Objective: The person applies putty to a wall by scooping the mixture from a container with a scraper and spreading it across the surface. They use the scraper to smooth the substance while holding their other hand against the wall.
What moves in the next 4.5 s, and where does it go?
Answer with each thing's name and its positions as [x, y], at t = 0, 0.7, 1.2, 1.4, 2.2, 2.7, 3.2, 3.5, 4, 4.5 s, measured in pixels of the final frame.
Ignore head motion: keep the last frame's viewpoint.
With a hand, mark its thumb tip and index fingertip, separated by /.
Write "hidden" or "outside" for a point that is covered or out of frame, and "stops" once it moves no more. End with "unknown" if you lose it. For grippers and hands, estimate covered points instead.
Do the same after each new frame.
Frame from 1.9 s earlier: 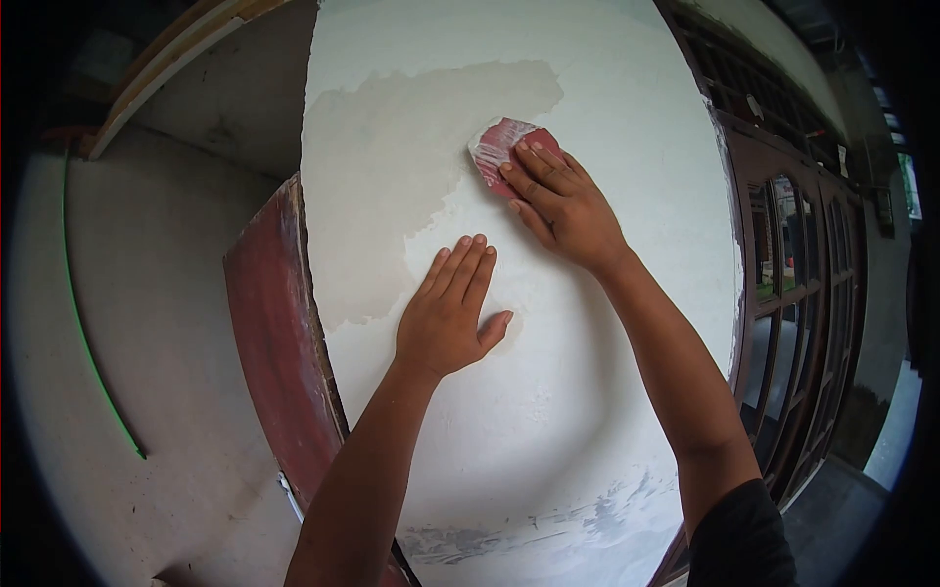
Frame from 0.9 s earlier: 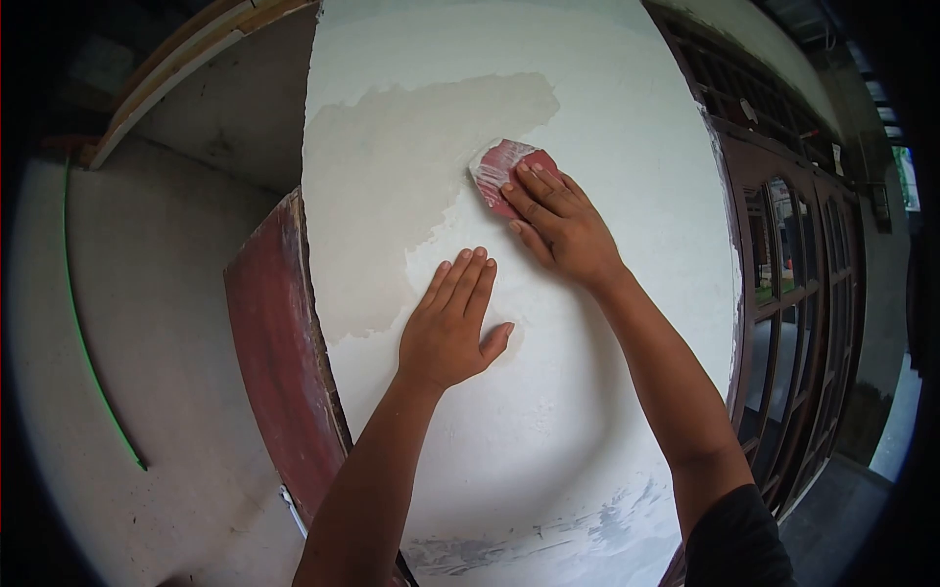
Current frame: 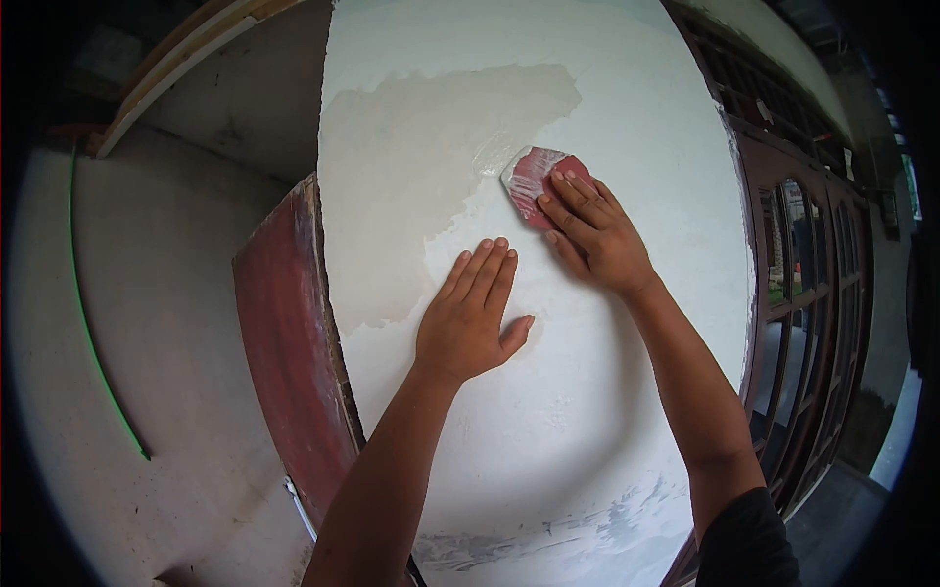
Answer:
red plastic putty scraper: [542, 183] [541, 179] [536, 191] [537, 176] [505, 165] [535, 172] [537, 187] [500, 185] [496, 186] [509, 165]
right hand: [548, 231]/[540, 197] [551, 227]/[544, 191] [545, 238]/[537, 204] [544, 221]/[536, 187] [517, 211]/[508, 173] [545, 219]/[537, 180] [548, 235]/[540, 197] [517, 233]/[504, 196] [516, 232]/[502, 198] [524, 209]/[515, 175]

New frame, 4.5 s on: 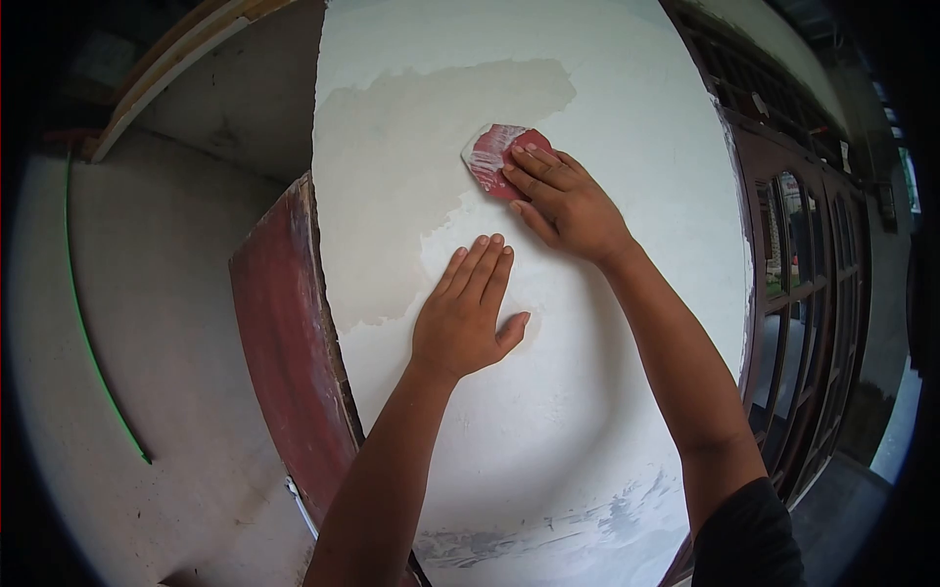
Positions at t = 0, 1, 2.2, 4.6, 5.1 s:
red plastic putty scraper: [504, 160] [530, 163] [522, 143] [529, 135] [552, 138]
right hand: [519, 204]/[510, 170] [540, 209]/[533, 170] [545, 118]/[547, 139] [552, 115]/[556, 135] [574, 118]/[575, 138]

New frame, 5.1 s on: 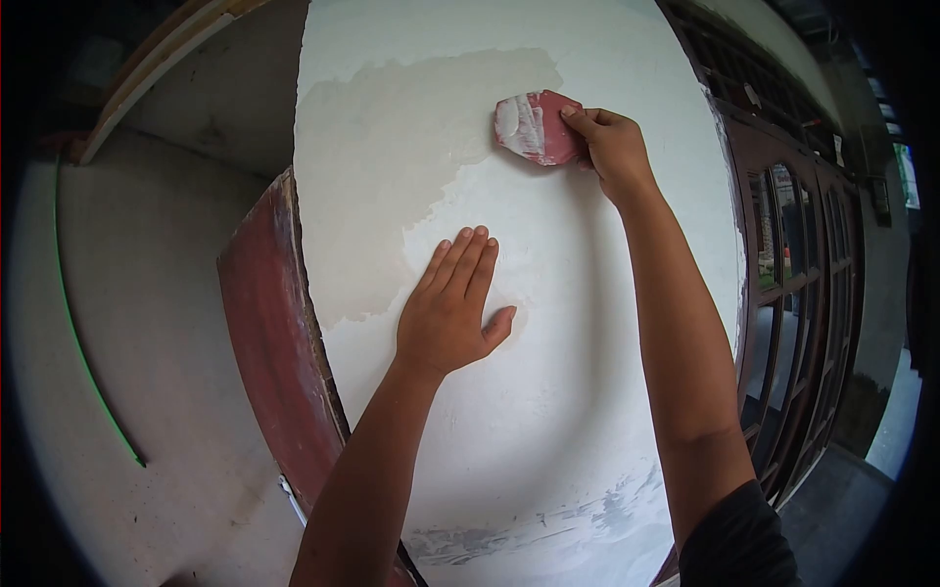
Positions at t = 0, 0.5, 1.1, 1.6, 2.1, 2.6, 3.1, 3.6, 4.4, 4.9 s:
red plastic putty scraper: [538, 128] [552, 136] [540, 126] [550, 139] [515, 132] [563, 179] [525, 585] outside outside outside
left hand: [502, 304]/[489, 243] [502, 304]/[489, 243] [501, 304]/[490, 243] [502, 305]/[489, 242] [503, 305]/[490, 244] [501, 309]/[489, 246] outside outside outside outside
right hand: [561, 107]/[561, 127] [572, 114]/[572, 132] [563, 107]/[563, 126] [568, 117]/[571, 135] [539, 112]/[547, 129] [597, 169]/[586, 181] [543, 583]/[533, 574] outside outside outside

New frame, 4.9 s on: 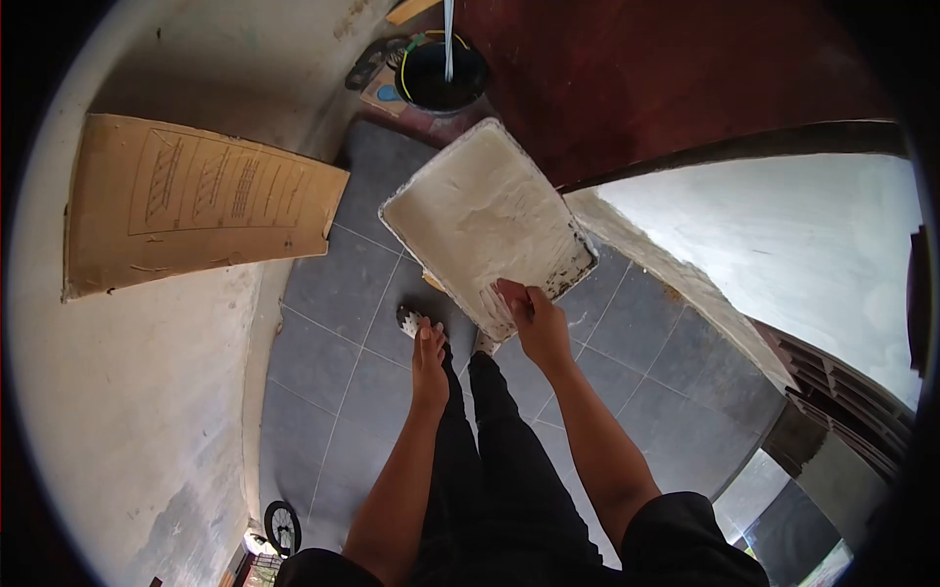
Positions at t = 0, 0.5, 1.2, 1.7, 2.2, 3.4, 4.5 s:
red plastic putty scraper: [505, 299] [486, 313] [476, 279] [466, 272] [479, 308] [475, 292] [518, 297]
left hand: [420, 329]/[425, 320] [416, 294]/[440, 293] [413, 292]/[440, 293] [412, 294]/[440, 294] [409, 292]/[438, 294] [407, 294]/[438, 294] [404, 312]/[427, 310]
right hand: [517, 304]/[522, 297] [499, 313]/[503, 304] [485, 282]/[488, 273] [474, 275]/[477, 268] [492, 307]/[491, 300] [488, 291]/[490, 283] [534, 292]/[524, 280]

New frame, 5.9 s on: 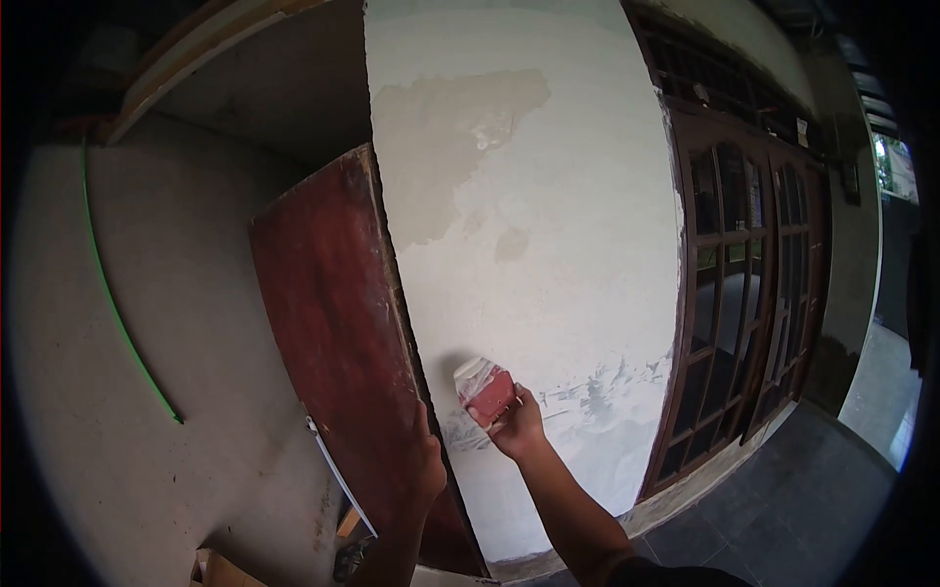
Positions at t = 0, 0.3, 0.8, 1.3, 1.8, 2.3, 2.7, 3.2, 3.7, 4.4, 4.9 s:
red plastic putty scraper: [485, 392] [543, 206] [536, 127] [535, 144] [528, 137] [529, 138] [525, 132] [536, 133] [545, 141] [540, 126] [540, 131]
left hand: [428, 438]/[414, 409] [519, 277]/[484, 234] [537, 215]/[517, 168] [533, 214]/[518, 169] stops
right hand: [515, 387]/[492, 379] [576, 204]/[550, 194] [545, 140]/[538, 123] [532, 172]/[529, 150] [526, 163]/[523, 139] [530, 164]/[526, 143] [530, 160]/[525, 139] [538, 160]/[534, 138] [542, 164]/[540, 141] [539, 152]/[537, 129] [539, 157]/[535, 136]

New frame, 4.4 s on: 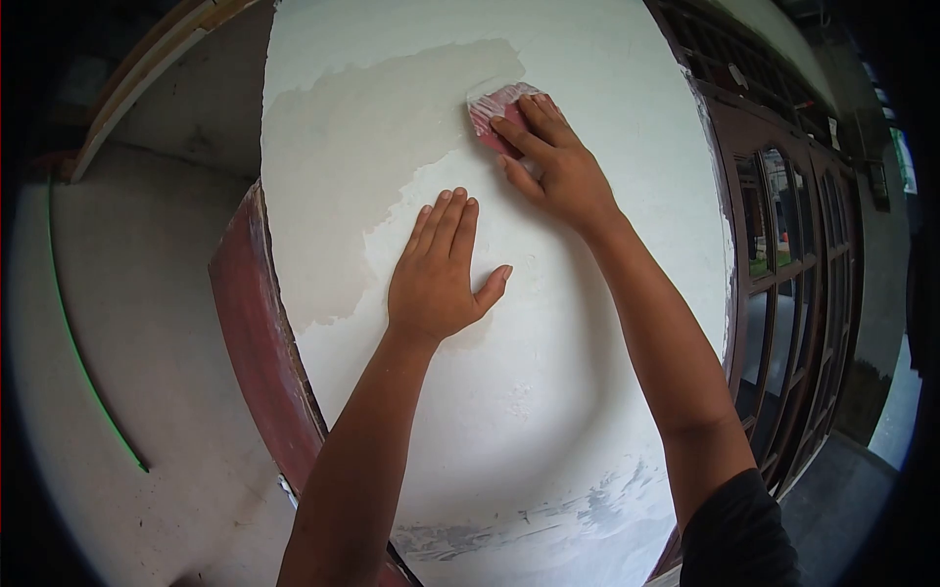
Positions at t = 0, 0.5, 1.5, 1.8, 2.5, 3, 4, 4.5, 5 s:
red plastic putty scraper: [504, 117] [505, 125] [512, 153] [474, 143] [528, 107] [535, 105] [563, 86] [547, 90] [537, 96]
right hand: [507, 162]/[500, 122] [507, 171]/[498, 135] [517, 197]/[505, 163] [487, 189]/[474, 156] [551, 84]/[550, 102] [560, 86]/[562, 107] [580, 74]/[579, 95] [568, 79]/[574, 97] [560, 77]/[560, 96]

